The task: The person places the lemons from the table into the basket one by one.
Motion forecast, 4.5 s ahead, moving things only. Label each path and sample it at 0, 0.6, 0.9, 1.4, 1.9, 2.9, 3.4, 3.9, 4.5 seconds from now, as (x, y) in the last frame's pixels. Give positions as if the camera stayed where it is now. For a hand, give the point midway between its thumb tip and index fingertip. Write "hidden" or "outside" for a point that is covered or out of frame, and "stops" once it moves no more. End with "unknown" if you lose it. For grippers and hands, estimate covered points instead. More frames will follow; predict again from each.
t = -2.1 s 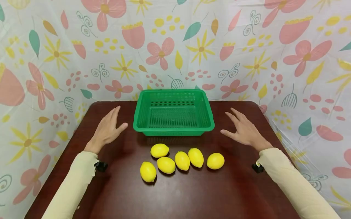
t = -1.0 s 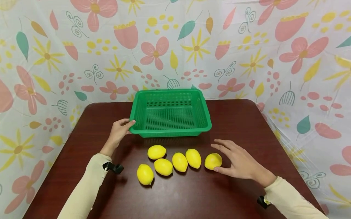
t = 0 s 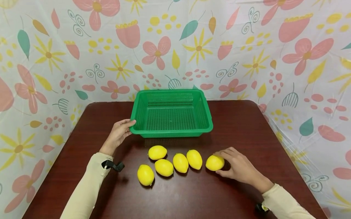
yellow lemon: (215, 162) (221, 138) (216, 125) (201, 107) (189, 104) (182, 107) stops
right hand: (221, 163) (227, 140) (222, 126) (207, 108) (195, 104) (188, 107) (187, 104) (190, 102) (198, 133)

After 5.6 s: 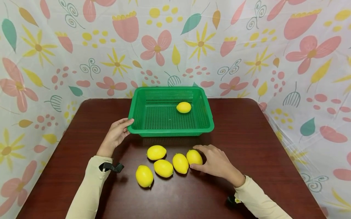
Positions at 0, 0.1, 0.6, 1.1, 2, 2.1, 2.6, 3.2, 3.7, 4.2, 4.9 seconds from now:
yellow lemon: (194, 159) (194, 159) (195, 158) (197, 154) (200, 122) (199, 117) (190, 107) (180, 102) (174, 102) (169, 104) (164, 109)
right hand: (197, 157) (197, 158) (198, 157) (200, 153) (204, 120) (202, 117) (193, 106) (184, 102) (177, 102) (173, 104) (170, 101)

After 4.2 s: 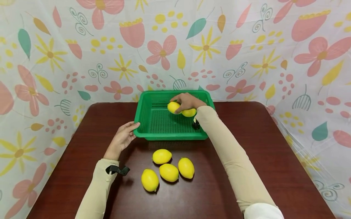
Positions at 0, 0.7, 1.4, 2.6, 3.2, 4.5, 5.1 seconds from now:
yellow lemon: (186, 168) (186, 168) (186, 168) (186, 168) (187, 168) (188, 157) (186, 139)
right hand: (178, 107) (176, 105) (182, 110) (190, 161) (190, 166) (191, 156) (189, 138)

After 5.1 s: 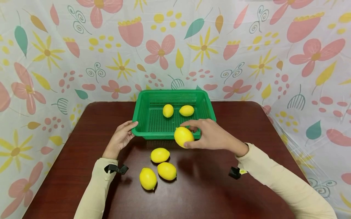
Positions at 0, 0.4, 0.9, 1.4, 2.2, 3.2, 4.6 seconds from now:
yellow lemon: (184, 137) (178, 122) (171, 111) (164, 106) (155, 107) stops
right hand: (187, 136) (181, 121) (174, 109) (168, 105) (158, 106) (157, 103) (173, 159)

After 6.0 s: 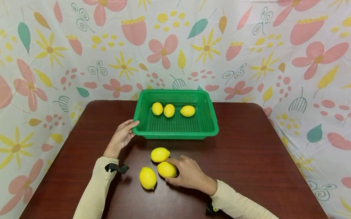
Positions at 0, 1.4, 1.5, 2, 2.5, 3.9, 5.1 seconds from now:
yellow lemon: (167, 170) (169, 144) (169, 140) (167, 116) (165, 109) (152, 120) (152, 120)
right hand: (171, 170) (174, 145) (173, 141) (172, 115) (169, 109) (164, 110) (171, 136)

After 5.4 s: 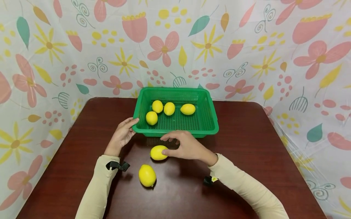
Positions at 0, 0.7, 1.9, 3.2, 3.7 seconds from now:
yellow lemon: (159, 153) (159, 152) (164, 151) (174, 113) (175, 112)
right hand: (167, 147) (164, 151) (166, 152) (178, 113) (178, 112)

